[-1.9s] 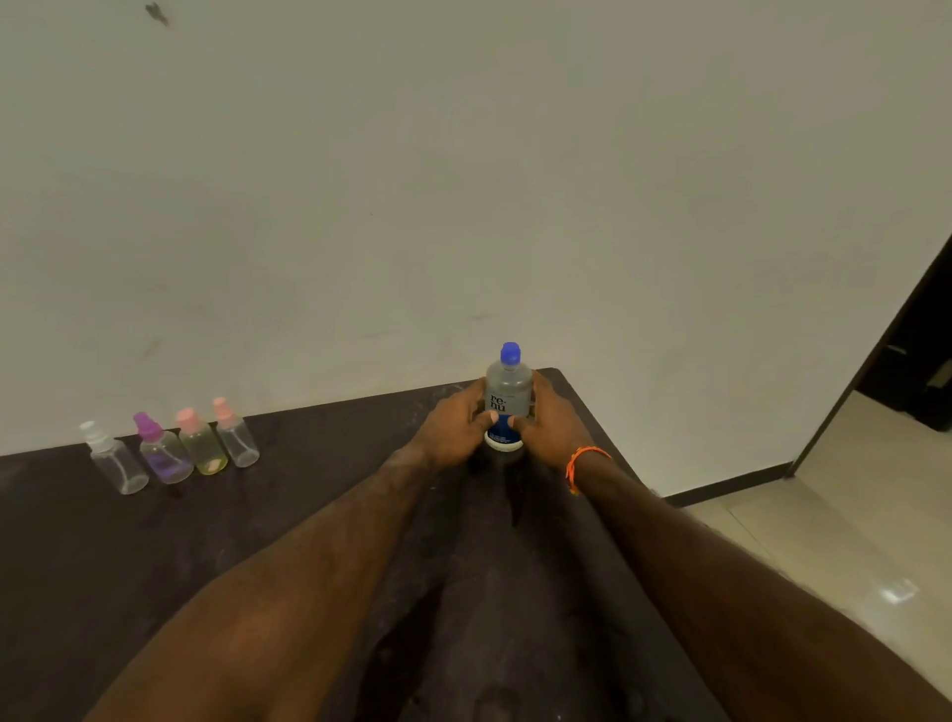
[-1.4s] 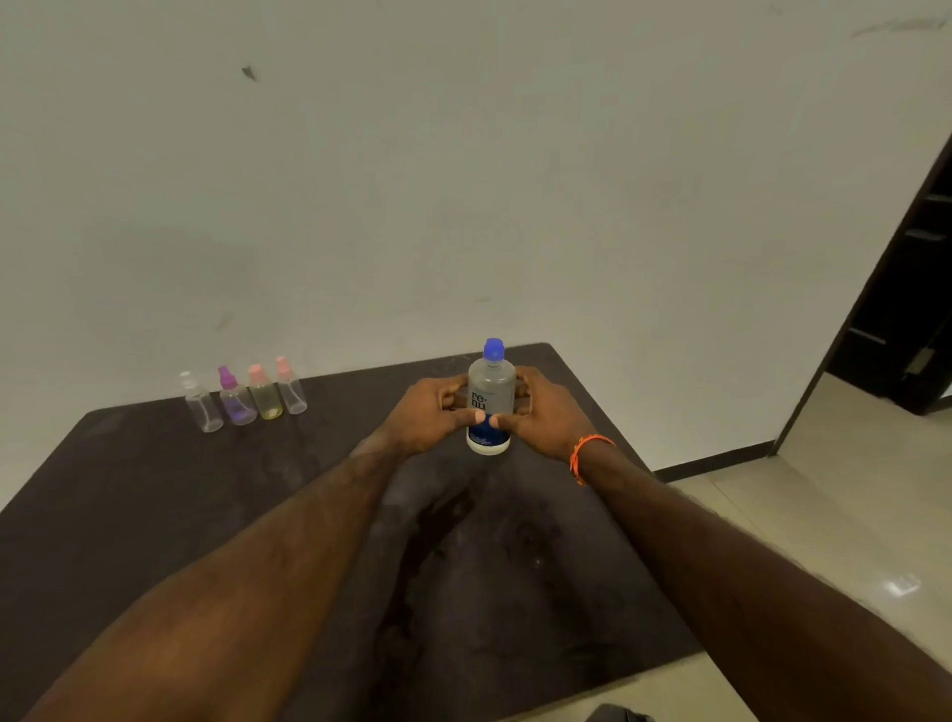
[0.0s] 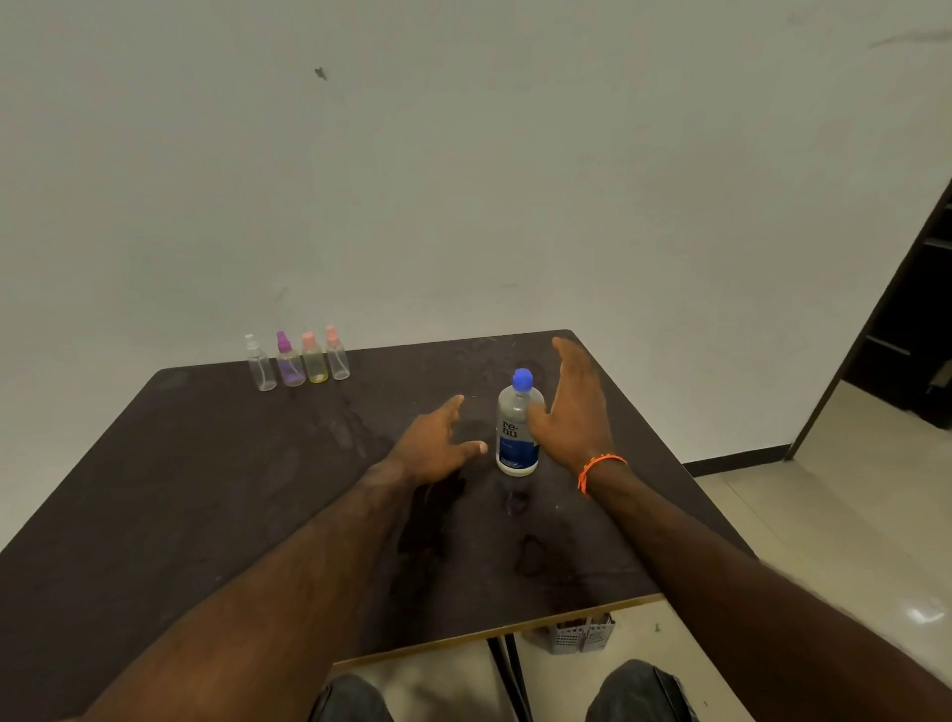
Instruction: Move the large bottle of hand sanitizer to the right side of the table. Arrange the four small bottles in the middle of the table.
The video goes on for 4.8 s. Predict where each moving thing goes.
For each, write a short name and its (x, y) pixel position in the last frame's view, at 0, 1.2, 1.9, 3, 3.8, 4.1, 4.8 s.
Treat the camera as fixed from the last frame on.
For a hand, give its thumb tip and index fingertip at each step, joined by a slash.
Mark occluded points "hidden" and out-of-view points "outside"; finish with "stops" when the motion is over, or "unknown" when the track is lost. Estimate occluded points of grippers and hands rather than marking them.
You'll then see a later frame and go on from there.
small clear bottle: (338, 362) (338, 362) (331, 367) (311, 490) (330, 483) stops
pink spray nozzle with tube: (332, 335) (332, 335) (321, 342) (300, 461) (322, 452) stops
small yellowish bottle: (315, 365) (315, 365) (310, 368) (278, 499) stops
pink screw cap: (309, 339) (309, 339) (303, 342) (271, 466) stops
small purple spray bottle: (290, 363) (290, 363) (288, 364) (244, 498) stops
small spray bottle with white nozzle: (260, 366) (260, 366) (267, 369) (214, 507) (189, 516) stops
left hand: (484, 448)/(456, 394) (278, 404)/(220, 365) (291, 383)/(289, 377) (257, 518)/(251, 506) (242, 527)/(234, 487) (157, 470)/(150, 445) (443, 468)/(415, 388)
right hand: (535, 404)/(559, 345) (331, 388)/(356, 338) (309, 376)/(312, 365) (276, 513)/(282, 485) (297, 519)/(311, 453) (302, 464)/(339, 416) (478, 438)/(473, 420)

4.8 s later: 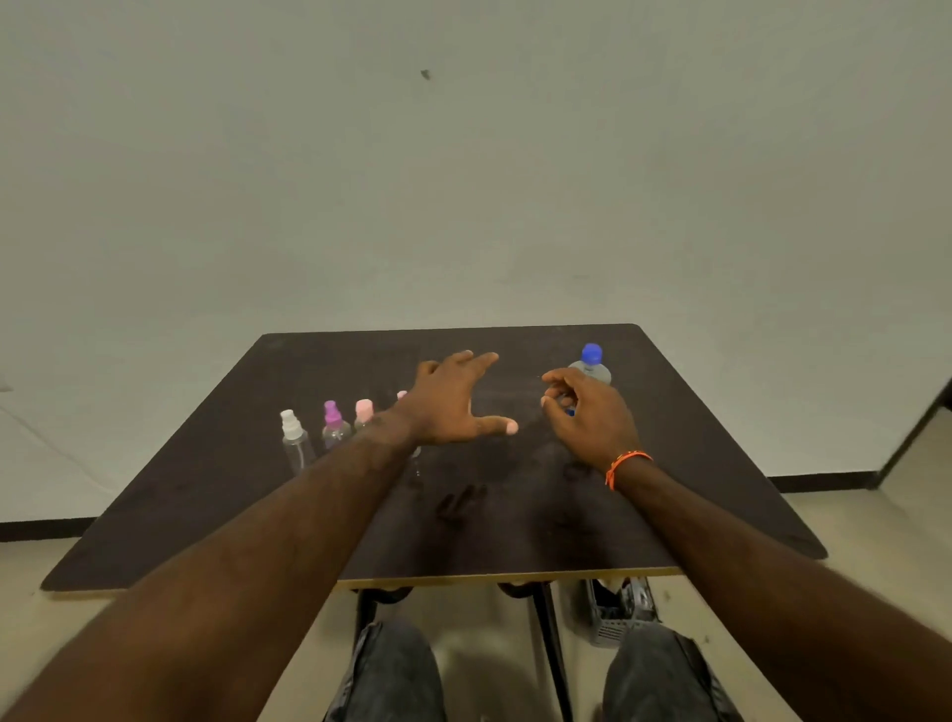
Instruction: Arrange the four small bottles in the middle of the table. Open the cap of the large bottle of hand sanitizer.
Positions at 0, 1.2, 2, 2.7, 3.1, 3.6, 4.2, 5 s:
large sanitizer bottle with blue label: (586, 378) (583, 406) (582, 403) (581, 403) (582, 402) (583, 403) (585, 401) (605, 383)
blue screw cap: (592, 354) (592, 352) (592, 349) (589, 354) (591, 349) (592, 347) (610, 337) (671, 432)
left hand: (515, 422)/(491, 353) (605, 394)/(578, 381) (602, 393)/(577, 375) (602, 394)/(577, 379) (601, 394)/(578, 378) (600, 396)/(576, 377) (601, 397)/(580, 371) (627, 381)/(602, 359)
right hand: (548, 399)/(544, 384) (577, 362)/(576, 339) (582, 354)/(587, 347) (594, 366)/(577, 353) (582, 353)/(586, 349) (575, 350)/(588, 345) (619, 345)/(594, 337) (661, 439)/(669, 422)

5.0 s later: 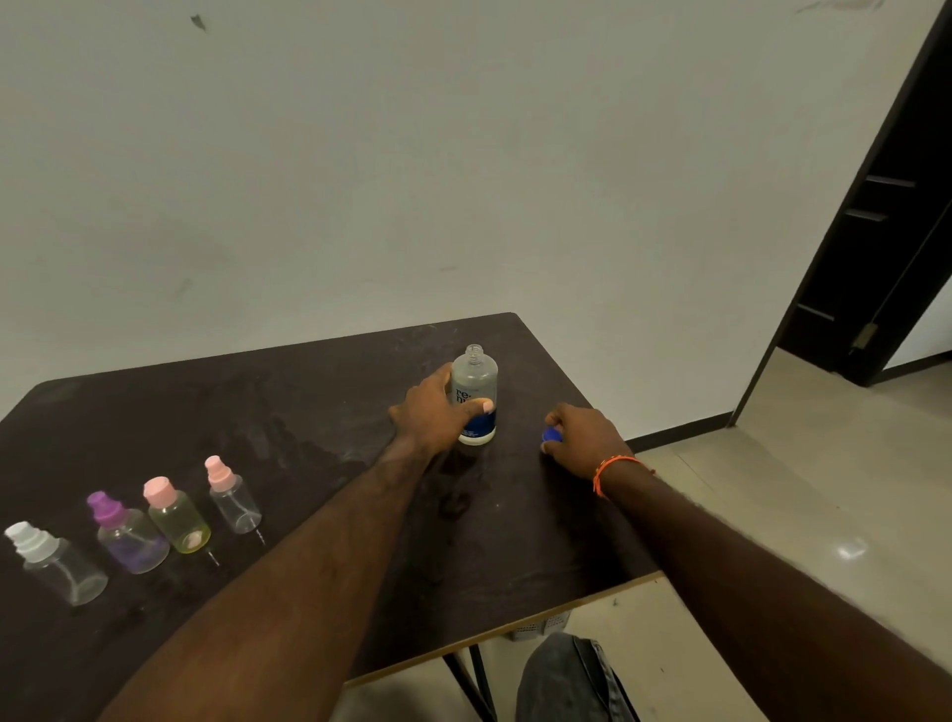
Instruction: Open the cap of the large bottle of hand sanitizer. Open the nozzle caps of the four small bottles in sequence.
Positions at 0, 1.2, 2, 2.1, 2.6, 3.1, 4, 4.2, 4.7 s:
large sanitizer bottle with blue label: (474, 397) (439, 419) stops
small clear bottle: (236, 506) (236, 506) (301, 498) (327, 492) (383, 500) (377, 493) stops
pink spray nozzle with tube: (219, 472) hidden (288, 459) (315, 454) (376, 462) (365, 454) stops
left hand: (496, 395)/(472, 367) (257, 443)/(233, 391) (256, 476)/(268, 421) (287, 480)/(297, 415) (387, 512)/(381, 465) (385, 500)/(373, 472) (387, 503)/(374, 487) stops
right hand: (543, 445)/(549, 424) (303, 491)/(298, 459) (287, 505)/(302, 435) (319, 498)/(336, 426) (384, 509)/(391, 421) (354, 460)/(370, 451) (375, 482)/(352, 437) (358, 463)/(372, 450) (362, 467)/(367, 452)

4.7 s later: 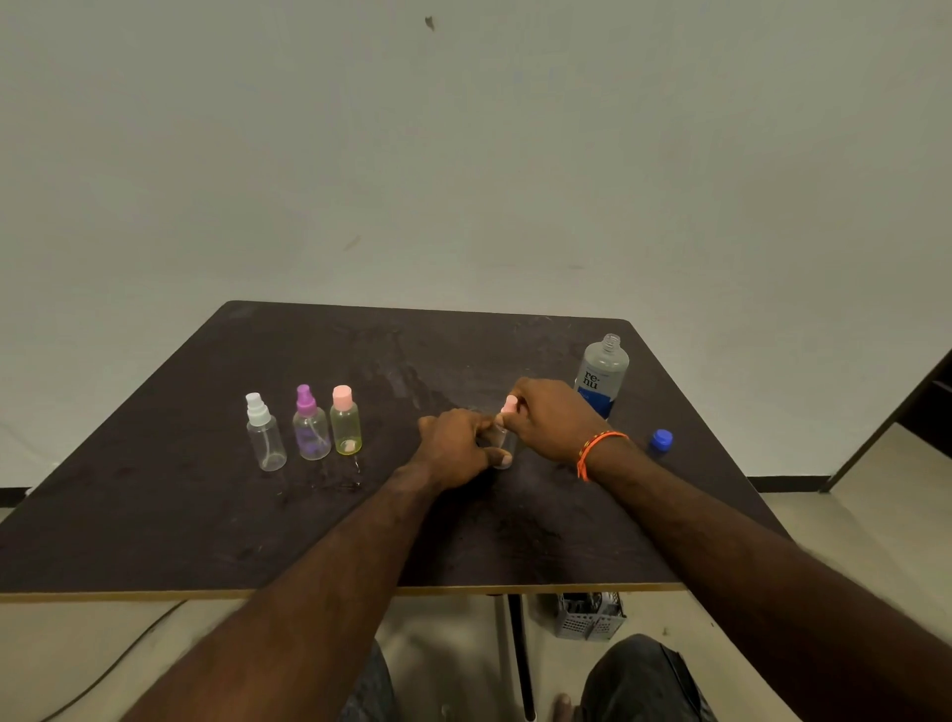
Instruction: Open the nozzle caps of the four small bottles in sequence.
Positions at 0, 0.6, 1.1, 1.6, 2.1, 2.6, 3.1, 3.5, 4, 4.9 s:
small clear bottle: (503, 445) (504, 444) (503, 443) (505, 440) (508, 434) (509, 435) (508, 434) (507, 433) (508, 434) (481, 388)
pink spray nozzle with tube: (509, 406) (512, 404) (511, 406) (556, 370) (642, 455) (647, 462) (643, 465) stops
left hand: (511, 454)/(500, 437) (510, 452)/(499, 429) (510, 453)/(497, 438) (509, 452)/(494, 441) (511, 443)/(494, 438) (510, 445)/(504, 431) (510, 446)/(500, 432) (510, 446)/(500, 433) (511, 446)/(502, 432) (483, 395)/(475, 391)
right hand: (503, 417)/(506, 406) (498, 410)/(509, 401) (503, 421)/(503, 401) (559, 375)/(550, 371) (632, 447)/(650, 448) (624, 456)/(660, 446) (622, 453)/(656, 452) (616, 447)/(660, 443) (607, 432)/(632, 419) (492, 399)/(489, 386)

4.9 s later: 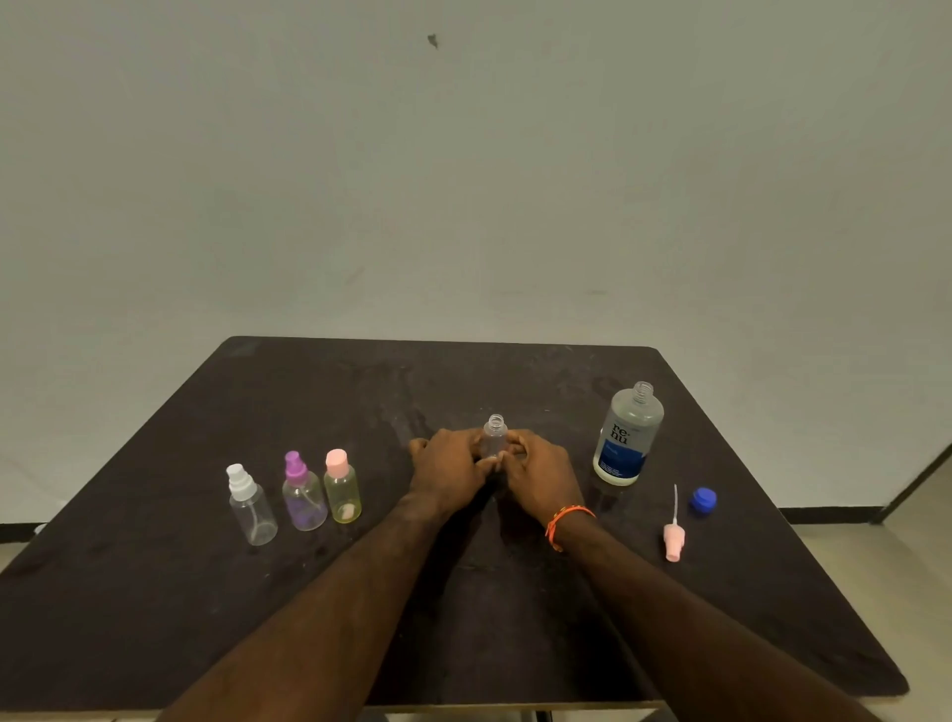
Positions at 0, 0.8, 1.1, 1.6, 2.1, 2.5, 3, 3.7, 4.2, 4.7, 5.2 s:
small yellowish bottle: (342, 496) (342, 496) (345, 496) (437, 515) (486, 527) (486, 521) stops
pink screw cap: (336, 462) (336, 462) (341, 463) (437, 477) (489, 489) (488, 490) (488, 487) (486, 485) (490, 479) stops
left hand: (496, 449)/(488, 442) (368, 466)/(353, 410) (342, 474)/(341, 451) (432, 484)/(435, 457) (489, 533)/(494, 489) (488, 521)/(492, 488) (488, 518)/(486, 487) (494, 515)/(482, 494) (496, 512)/(480, 502) (493, 515)/(482, 498) (493, 515)/(481, 493)
right hand: (507, 454)/(503, 437) (400, 514)/(407, 458) (347, 506)/(375, 428) (433, 508)/(451, 446) (489, 530)/(502, 443) (485, 499)/(492, 470) (483, 487)/(488, 490) (483, 484)/(497, 485) (479, 479)/(495, 462) (480, 480)/(492, 459) (478, 487)/(486, 466)

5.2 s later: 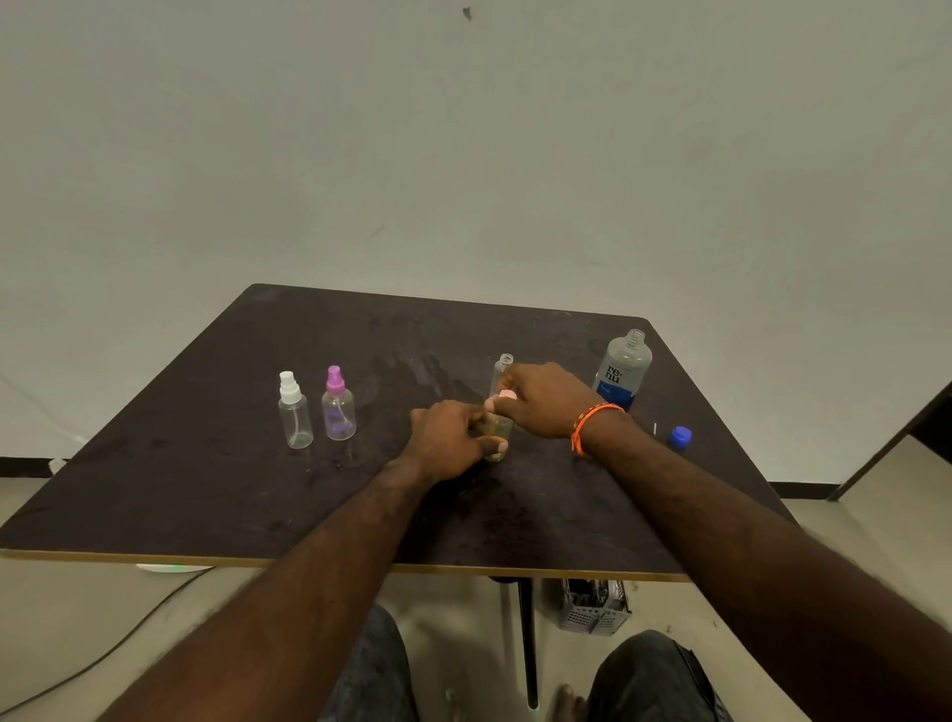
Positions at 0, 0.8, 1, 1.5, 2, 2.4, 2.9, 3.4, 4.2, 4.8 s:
small yellowish bottle: (497, 435) (535, 428) (539, 428) (529, 431) (462, 376) stops
pink screw cap: (506, 396) (627, 429) (628, 442) stops
small purple spray bottle: (338, 408) (338, 408) (338, 408) (338, 408) (338, 408) (338, 408) (346, 407) (356, 407) (501, 437) (504, 436)
left hand: (502, 433)/(491, 417) (541, 433)/(530, 422) (543, 431)/(532, 421) (533, 439)/(517, 427) (465, 385)/(456, 377) (466, 381)/(451, 367) (420, 360)/(402, 337) (355, 387)/(347, 383) (487, 450)/(495, 423) (508, 452)/(508, 426)
right hand: (493, 403)/(499, 390) (624, 428)/(627, 419) (623, 441)/(631, 432) (577, 431)/(572, 425) (479, 412)/(468, 390) (473, 412)/(464, 393) (452, 424)/(444, 403) (383, 425)/(382, 398) (495, 445)/(503, 424) (497, 412)/(512, 414)

